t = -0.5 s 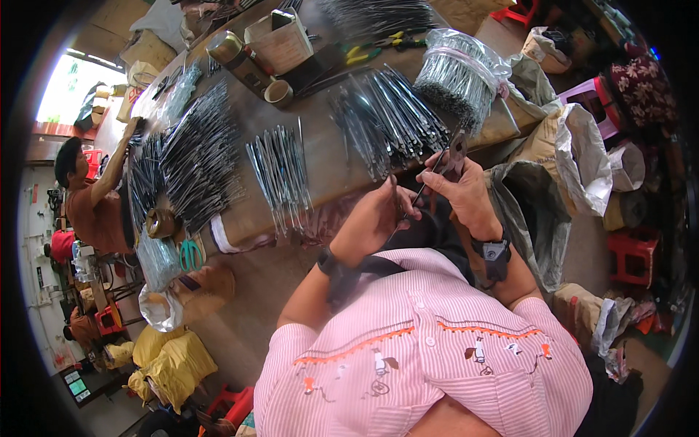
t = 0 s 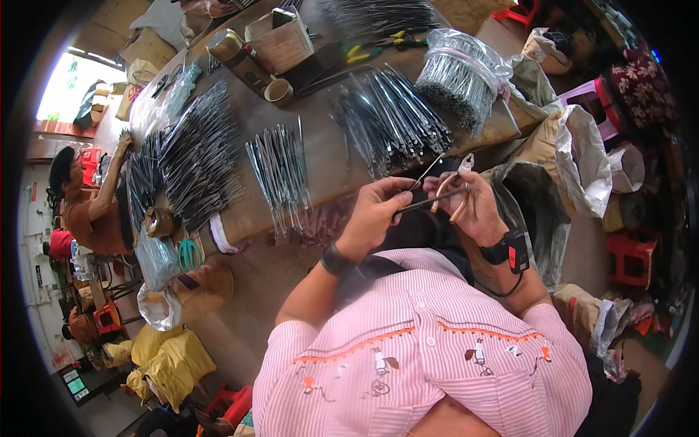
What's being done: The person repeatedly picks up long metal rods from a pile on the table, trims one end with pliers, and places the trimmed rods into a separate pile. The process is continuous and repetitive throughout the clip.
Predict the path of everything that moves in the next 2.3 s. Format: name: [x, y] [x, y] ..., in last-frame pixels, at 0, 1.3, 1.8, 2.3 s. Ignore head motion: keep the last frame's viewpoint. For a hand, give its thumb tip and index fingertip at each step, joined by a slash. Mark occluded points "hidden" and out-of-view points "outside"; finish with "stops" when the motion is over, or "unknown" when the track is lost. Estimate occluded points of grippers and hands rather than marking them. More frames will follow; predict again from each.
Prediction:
metal pliers: [459, 184] [426, 183] [420, 178] [433, 183]
long thin dark metal rod: [422, 202] [413, 172] hidden hidden
left hand: [410, 195]/[415, 186] [392, 196]/[387, 178] [279, 188]/[273, 188] [351, 161]/[341, 150]
right hand: [462, 169]/[444, 176] [439, 204]/[435, 192] [428, 205]/[415, 193] [438, 213]/[427, 205]

